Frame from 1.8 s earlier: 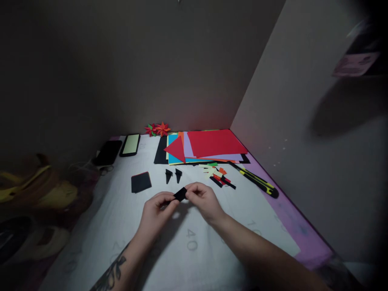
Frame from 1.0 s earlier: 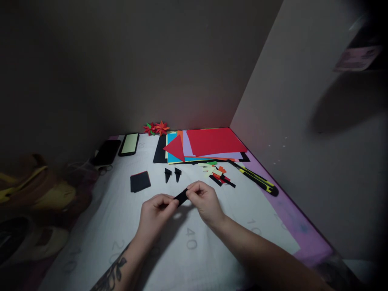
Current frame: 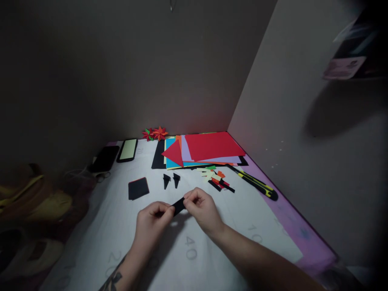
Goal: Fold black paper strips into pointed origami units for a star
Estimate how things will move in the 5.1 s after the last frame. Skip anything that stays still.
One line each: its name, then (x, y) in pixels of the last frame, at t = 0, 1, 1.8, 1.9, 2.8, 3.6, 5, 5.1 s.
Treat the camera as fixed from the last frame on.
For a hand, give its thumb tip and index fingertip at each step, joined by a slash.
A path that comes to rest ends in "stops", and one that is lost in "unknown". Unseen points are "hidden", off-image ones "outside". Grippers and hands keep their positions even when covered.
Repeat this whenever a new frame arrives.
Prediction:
left hand: (172, 208)/(171, 216) (172, 206)/(169, 213) (172, 207)/(166, 215) (172, 206)/(166, 215) (169, 208)/(159, 210) (175, 208)/(170, 203) (184, 214)/(173, 192) (184, 214)/(173, 191)
right hand: (185, 201)/(189, 204) (191, 197)/(199, 200) (192, 200)/(201, 204) (192, 200)/(200, 205) (188, 201)/(188, 195) (183, 207)/(186, 206) (181, 205)/(189, 204) (182, 204)/(191, 203)

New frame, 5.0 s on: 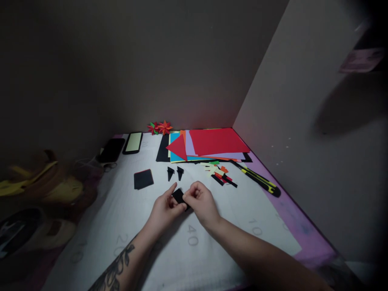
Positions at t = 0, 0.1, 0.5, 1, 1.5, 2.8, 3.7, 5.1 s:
small black origami paper: (179, 196) (181, 196) (183, 196) (181, 197) (181, 200) (179, 205) (180, 203) (181, 192)
left hand: (187, 204)/(177, 184) (187, 203)/(176, 183) (188, 206)/(181, 186) (183, 201)/(178, 188) (177, 198)/(176, 185) (171, 193)/(169, 180) (176, 194)/(176, 200) (181, 199)/(180, 186)
right hand: (185, 195)/(192, 194) (185, 194)/(194, 194) (187, 193)/(196, 192) (184, 194)/(192, 193) (184, 197)/(191, 195) (178, 201)/(188, 205) (182, 200)/(190, 204) (186, 187)/(187, 188)

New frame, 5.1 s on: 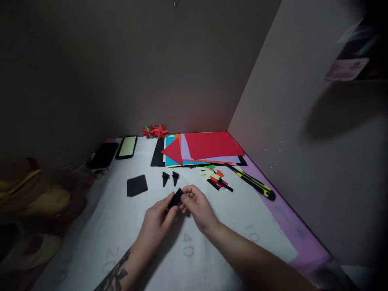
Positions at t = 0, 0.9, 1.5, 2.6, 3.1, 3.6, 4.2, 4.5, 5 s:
left hand: (176, 207)/(176, 192) (176, 204)/(170, 192) (168, 211)/(180, 208) (171, 218)/(184, 209) (174, 219)/(184, 210) (175, 219)/(183, 211) (176, 222)/(182, 211) (174, 223)/(183, 212) (165, 204)/(178, 194)
right hand: (181, 193)/(183, 194) (184, 198)/(182, 185) (188, 204)/(182, 209) (187, 197)/(186, 201) (186, 197)/(185, 200) (186, 196)/(185, 200) (187, 199)/(186, 194) (192, 192)/(190, 190) (195, 210)/(182, 209)

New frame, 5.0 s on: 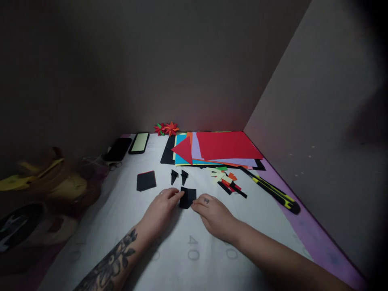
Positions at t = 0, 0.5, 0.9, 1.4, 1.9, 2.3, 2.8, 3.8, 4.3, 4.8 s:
left hand: (171, 202)/(185, 193) (178, 202)/(184, 204) (183, 203)/(185, 207) (183, 202)/(184, 207) (182, 201)/(183, 205) (182, 200)/(183, 205) (182, 200)/(182, 204) (176, 201)/(180, 198) (174, 201)/(180, 198) (178, 201)/(182, 198)
right hand: (202, 212)/(188, 209) (201, 211)/(187, 208) (200, 212)/(188, 208) (201, 216)/(189, 214) (200, 217)/(189, 213) (198, 216)/(189, 215) (199, 217)/(189, 214) (185, 226)/(181, 205) (195, 221)/(187, 213) (195, 225)/(185, 219)

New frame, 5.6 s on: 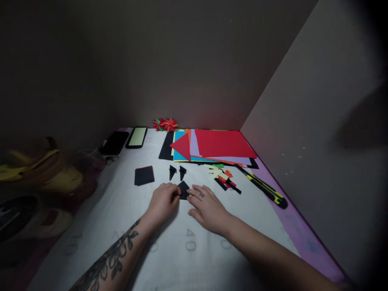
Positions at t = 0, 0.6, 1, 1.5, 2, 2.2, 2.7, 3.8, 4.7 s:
small black origami paper: (183, 190) (183, 190) (183, 190) (187, 189) (183, 194) (183, 195) (185, 200) (181, 197) (186, 198)
left hand: (174, 197)/(180, 195) (175, 197)/(181, 196) (181, 198)/(180, 200) (186, 197)/(185, 193) (190, 199)/(183, 184) (188, 198)/(179, 186) (189, 206)/(186, 190) (189, 196)/(181, 184) (190, 200)/(187, 194)
right hand: (189, 211)/(186, 201) (190, 213)/(187, 204) (197, 199)/(193, 201) (196, 192)/(197, 189) (193, 198)/(196, 193) (194, 196)/(198, 191) (193, 196)/(193, 199) (191, 196)/(195, 202) (192, 195)/(195, 196)

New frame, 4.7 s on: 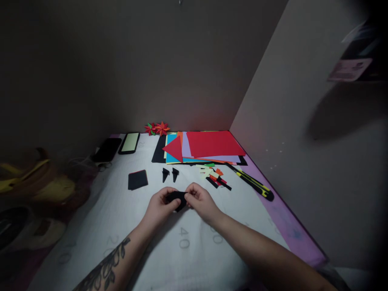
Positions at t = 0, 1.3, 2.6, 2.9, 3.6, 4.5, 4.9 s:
small black origami paper: (178, 199) (185, 191) (185, 192) (185, 192) (182, 187) (170, 192) (171, 195)
left hand: (182, 200)/(179, 195) (177, 201)/(177, 194) (179, 197)/(174, 198) (179, 195)/(174, 194) (176, 192)/(168, 194) (166, 197)/(165, 201) (163, 192)/(156, 193)
right hand: (184, 195)/(187, 196) (188, 199)/(184, 192) (188, 192)/(196, 196) (189, 193)/(196, 197) (182, 196)/(185, 188) (172, 192)/(167, 193) (178, 189)/(177, 195)

